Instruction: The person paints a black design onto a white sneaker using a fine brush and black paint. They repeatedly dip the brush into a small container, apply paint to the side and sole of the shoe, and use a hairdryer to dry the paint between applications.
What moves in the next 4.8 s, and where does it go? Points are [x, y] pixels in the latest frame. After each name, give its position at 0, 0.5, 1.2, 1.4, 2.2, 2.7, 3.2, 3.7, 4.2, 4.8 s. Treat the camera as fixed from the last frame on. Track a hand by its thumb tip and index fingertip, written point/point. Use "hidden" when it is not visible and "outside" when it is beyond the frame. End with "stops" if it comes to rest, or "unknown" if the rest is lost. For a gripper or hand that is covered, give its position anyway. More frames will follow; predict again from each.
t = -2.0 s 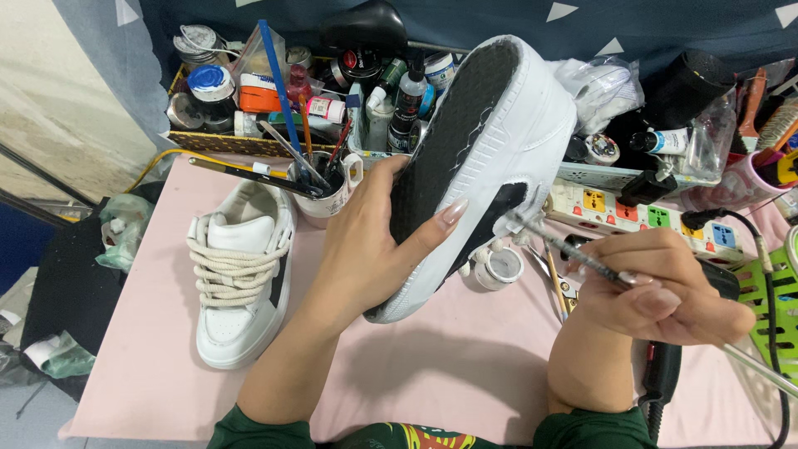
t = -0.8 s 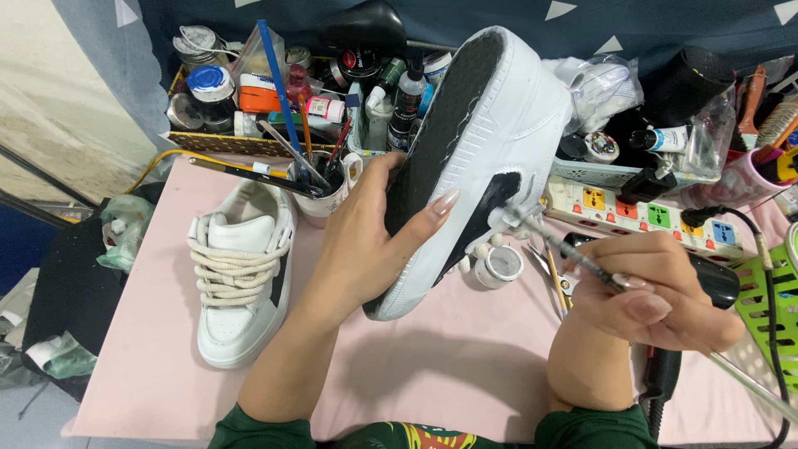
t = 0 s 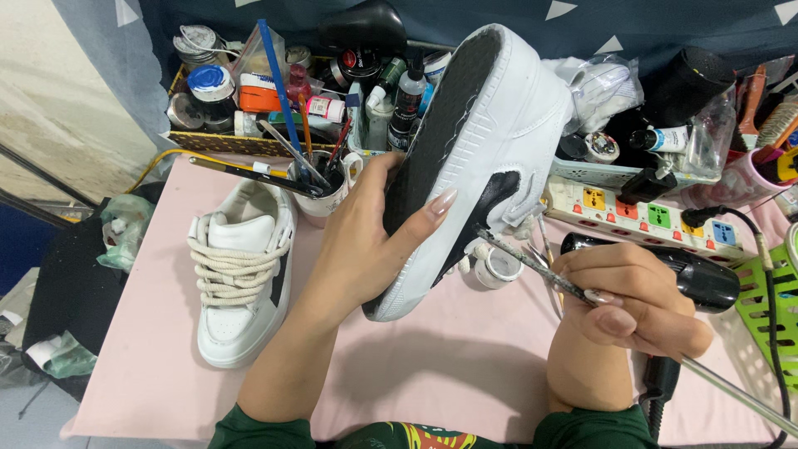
fine paintbrush with clear handle: [630, 322] [630, 314] [608, 333] [613, 325] [607, 333] [609, 332] [605, 325] stops
left hand: [443, 204]/[402, 160] [440, 198]/[402, 159] [424, 184]/[401, 159] [424, 183]/[403, 160] [420, 184]/[401, 159] [419, 186]/[400, 157] [418, 181]/[401, 158] [415, 176]/[405, 159] [405, 169]/[415, 159] [405, 170]/[414, 160]
right hand: [625, 317]/[643, 300] [628, 317]/[645, 297] [587, 319]/[607, 305] [595, 322]/[617, 304] [586, 317]/[601, 302] [593, 331]/[605, 303] [594, 325]/[608, 298] [590, 339]/[600, 303] [579, 324]/[592, 303] [587, 328]/[596, 301]

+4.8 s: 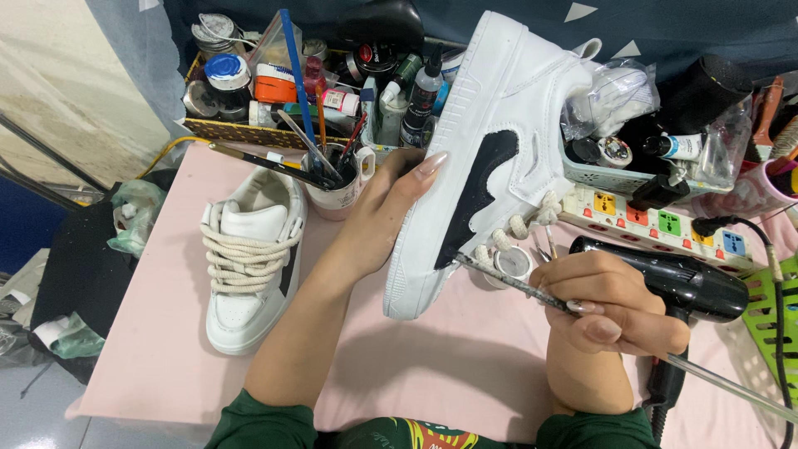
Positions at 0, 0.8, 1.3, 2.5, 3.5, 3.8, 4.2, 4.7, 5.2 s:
white sneaker with black wavy design: [487, 161] [487, 162] [487, 163] [489, 166] [452, 144] [423, 165] [392, 186] [388, 194] [390, 199]
fine paintbrush with clear handle: [617, 332] [613, 341] [617, 336] [626, 311] [705, 267] [717, 252] [683, 270] [513, 315] [506, 322]
left hand: [424, 165]/[431, 157] [427, 165]/[433, 161] [427, 167]/[433, 161] [426, 170]/[436, 160] [435, 166]/[397, 150] [408, 209]/[384, 174] [402, 254]/[369, 215] [395, 257]/[370, 222] [391, 259]/[374, 224]
right hand: [602, 328]/[610, 303] [594, 328]/[605, 306] [602, 336]/[607, 304] [624, 322]/[618, 292] outside/[759, 274] outside/[770, 260] [742, 301]/[710, 275] [489, 296]/[504, 290] [466, 286]/[484, 288]

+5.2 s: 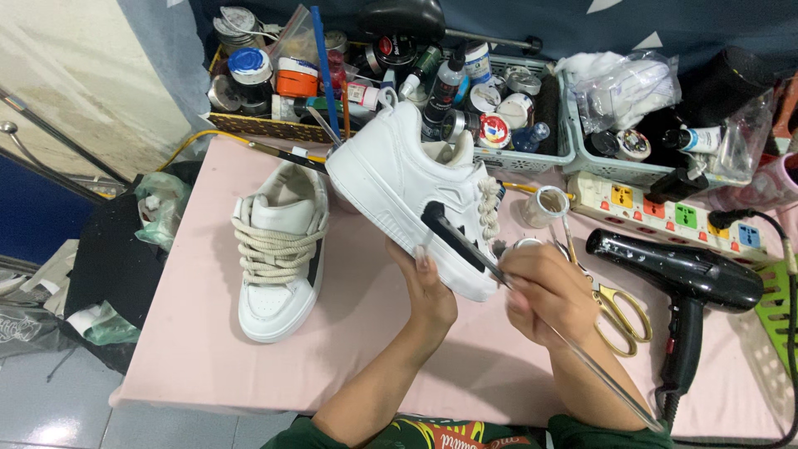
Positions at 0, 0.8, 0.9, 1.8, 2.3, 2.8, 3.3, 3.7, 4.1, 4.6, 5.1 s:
white sneaker with black wavy design: [416, 195] [411, 216] [402, 217] [365, 203] [306, 205] [296, 207] [329, 205] [437, 194] [492, 213] [497, 232] [503, 241]
fine paintbrush with clear handle: [546, 319] [707, 318] [691, 326] [594, 297] [517, 277] [496, 228] [493, 221] hidden hidden hidden hidden
black hairdryer: [688, 274] [688, 274] [688, 274] [688, 274] [688, 274] [688, 274] [688, 274] [726, 294] [762, 290] outside outside
black paint tube with blue label: [494, 218] [494, 218] [494, 218] [494, 218] [494, 218] [515, 219] [510, 214] [510, 214] hidden hidden hidden
left hand: [420, 255]/[399, 219] [390, 266]/[399, 229] [383, 269]/[390, 232] [363, 267]/[321, 244] [387, 256]/[308, 266] [386, 253]/[301, 269] [408, 260]/[318, 276] [405, 245]/[425, 219] [462, 226]/[462, 216] [477, 228]/[468, 228] [481, 231]/[472, 233]
right hand: [503, 284]/[520, 285] [724, 329]/[710, 330] [694, 325]/[691, 328] [584, 310]/[590, 283] [518, 301]/[514, 272] [488, 282]/[485, 241] [494, 294]/[481, 250] [670, 321]/[726, 326] [687, 330]/[714, 326] [768, 328]/outside [724, 323]/[784, 298]

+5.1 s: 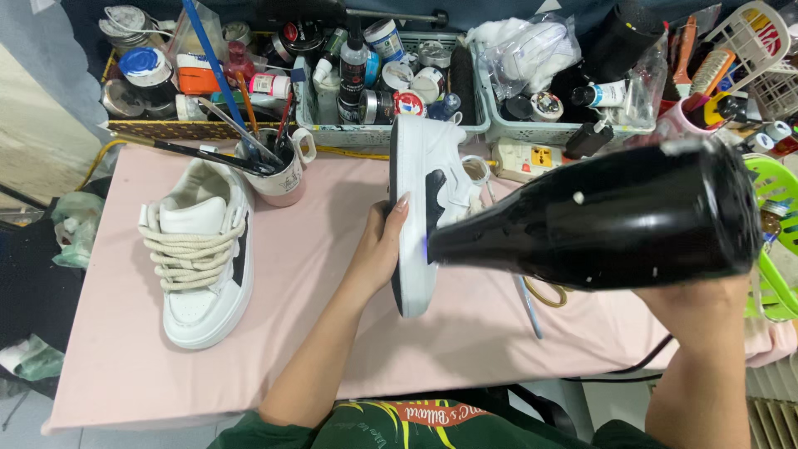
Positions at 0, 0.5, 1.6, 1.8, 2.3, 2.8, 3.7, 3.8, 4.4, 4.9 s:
white sneaker with black wavy design: [428, 210] [428, 209] [420, 207] [418, 211] [423, 214] [422, 217] [409, 207] [410, 207] [395, 199] [394, 202]
black hairdryer: [630, 218] [650, 210] [654, 230] [661, 232] [649, 184] [652, 206] [649, 238] [649, 245] [630, 277] [630, 255]
left hand: [401, 201]/[401, 207] [396, 203]/[401, 207] [396, 203]/[393, 206] [396, 205]/[393, 209] [406, 212]/[395, 212] [402, 211]/[397, 211] [374, 210]/[399, 197] [377, 214]/[395, 198] [369, 213]/[383, 198] [368, 213]/[387, 196]
right hand: [617, 250]/[656, 217] [640, 246]/[685, 214] [652, 256]/[683, 230] [655, 244]/[688, 213] [633, 207]/[676, 179] [636, 228]/[682, 198] [644, 230]/[689, 202] [646, 229]/[692, 202] [654, 228]/[697, 209] [643, 231]/[682, 217]

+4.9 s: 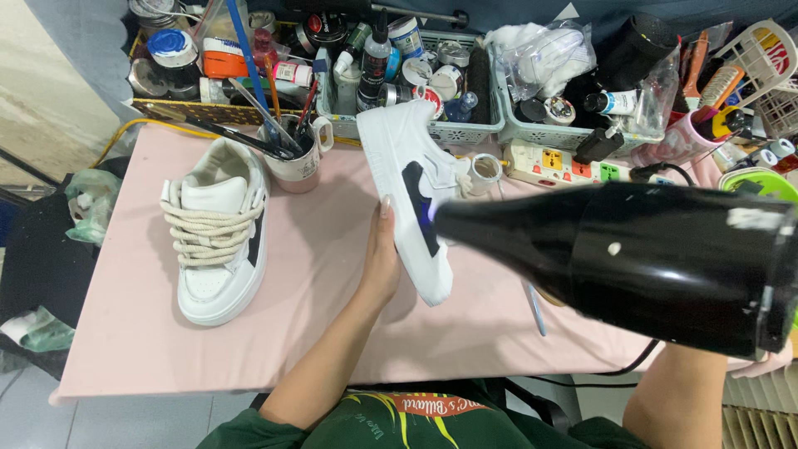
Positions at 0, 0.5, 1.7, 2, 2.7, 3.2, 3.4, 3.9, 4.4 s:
white sneaker with black wavy design: [409, 196] [427, 214] [361, 181] [356, 181] [347, 173] [341, 172] [361, 178] [392, 198] [394, 223]
black hairdryer: [642, 259] [671, 214] [633, 236] stops
black paint tube with blue label: hidden hidden [436, 185] [441, 160] hidden hidden hidden hidden hidden
left hand: [383, 205]/[401, 189] [377, 198]/[422, 188] [321, 204]/[347, 179] [316, 206]/[343, 181] [306, 209]/[335, 178] [322, 213]/[317, 177] [335, 215]/[337, 178] [330, 202]/[365, 180] [415, 241]/[396, 153]
right hand: [655, 236]/[696, 225] [637, 260]/[663, 257] [451, 203]/[455, 192] [422, 184]/[423, 158] [389, 182]/[391, 148] [446, 148]/[446, 137] [448, 160]/[436, 124] [443, 179]/[446, 162] [403, 185]/[412, 168]

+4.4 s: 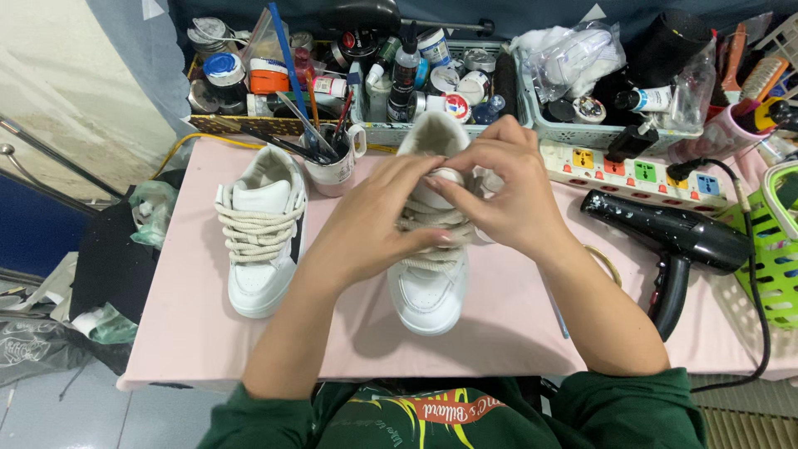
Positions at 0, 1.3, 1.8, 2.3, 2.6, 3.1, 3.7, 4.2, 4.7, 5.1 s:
white sneaker with black wavy design: [430, 224] [445, 190] [457, 211] [505, 170] [458, 189] [412, 191] [369, 184] [367, 186] [397, 195] [411, 204]
fine paintbrush with clear handle: hidden hidden hidden hidden hidden hidden [461, 182] [521, 174] [574, 216] [502, 253]
left hand: [451, 241]/[432, 158] [469, 248]/[451, 237] [500, 299]/[478, 298] [420, 313]/[437, 280] [411, 188]/[412, 162] [368, 179]/[374, 170] [330, 182]/[338, 170] [324, 182]/[330, 171] [376, 194]/[350, 179] [390, 201]/[371, 192]
right hand: [439, 188]/[447, 172] [437, 274]/[511, 208] [452, 254]/[503, 215] [549, 208]/[559, 173] [519, 198]/[506, 172] [456, 229]/[465, 155] [461, 199]/[454, 198] [505, 186]/[507, 176] [565, 219]/[575, 224] [500, 245]/[523, 248]

